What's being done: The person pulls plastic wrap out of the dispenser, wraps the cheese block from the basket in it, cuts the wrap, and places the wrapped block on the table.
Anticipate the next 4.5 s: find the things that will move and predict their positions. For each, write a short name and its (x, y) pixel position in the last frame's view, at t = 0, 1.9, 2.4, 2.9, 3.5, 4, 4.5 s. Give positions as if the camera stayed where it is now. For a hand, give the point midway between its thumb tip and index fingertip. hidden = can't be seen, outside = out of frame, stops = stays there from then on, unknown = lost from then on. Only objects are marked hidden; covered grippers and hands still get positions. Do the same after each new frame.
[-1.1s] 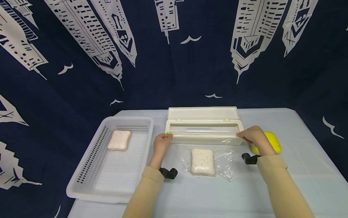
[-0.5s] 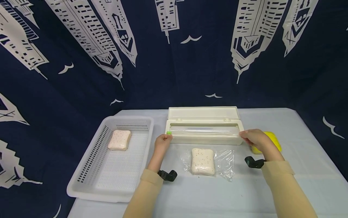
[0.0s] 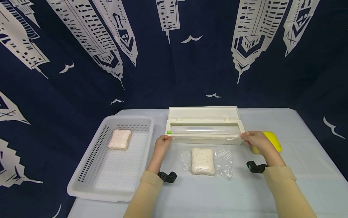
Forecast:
left hand: (175, 138) (171, 130) (176, 128) stops

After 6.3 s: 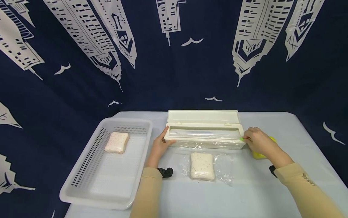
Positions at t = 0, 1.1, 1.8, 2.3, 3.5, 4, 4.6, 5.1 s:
clear plastic wrap sheet: (206, 144) (206, 143) (207, 139) (207, 151) (207, 169) (207, 169) (203, 167) (204, 167)
left hand: (175, 133) (178, 139) (176, 138) (175, 149) (175, 179) (171, 177) (193, 157) (195, 158)

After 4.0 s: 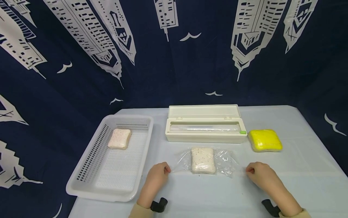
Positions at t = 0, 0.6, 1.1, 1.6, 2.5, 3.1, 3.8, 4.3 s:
clear plastic wrap sheet: (207, 162) (203, 160) (203, 161) (203, 161) (204, 156) (202, 155) (202, 163) (202, 162)
left hand: (172, 171) (193, 152) (195, 153) (194, 153) (196, 148) (196, 158) (187, 167) (185, 164)

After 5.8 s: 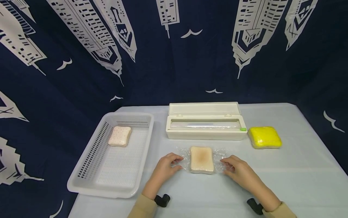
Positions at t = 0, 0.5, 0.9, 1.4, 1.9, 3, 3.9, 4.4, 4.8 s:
left hand: (186, 163) (186, 160) (188, 158) (193, 153) (194, 159) (188, 160) (190, 151) (192, 151) (194, 151)
right hand: (226, 166) (226, 165) (225, 162) (220, 155) (216, 160) (229, 166) (223, 152) (216, 153) (204, 160)

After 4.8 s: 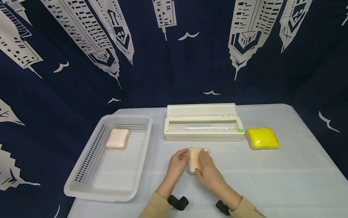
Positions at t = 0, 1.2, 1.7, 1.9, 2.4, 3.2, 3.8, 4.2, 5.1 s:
left hand: (192, 152) (195, 154) (208, 168) (210, 168) (197, 153) (191, 150) (194, 153) (195, 160) (193, 149)
right hand: (202, 161) (211, 161) (211, 160) (212, 161) (211, 160) (212, 154) (209, 152) (209, 159) (212, 156)

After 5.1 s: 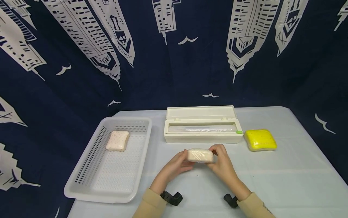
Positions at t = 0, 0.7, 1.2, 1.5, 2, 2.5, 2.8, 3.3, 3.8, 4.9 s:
white speckled cheese block: (200, 156) (200, 156) (210, 159) (217, 161) (258, 162) (275, 162) stops
clear plastic wrap sheet: (200, 156) (200, 156) (210, 159) (217, 161) (258, 162) (275, 162) stops
left hand: (192, 151) (198, 155) (205, 160) (209, 163) (206, 162) (204, 163) (203, 163) (201, 161) (196, 153) (179, 128)
right hand: (211, 157) (213, 158) (216, 159) (221, 161) (262, 163) (281, 162) (282, 161) (282, 163) (248, 148) (237, 131)

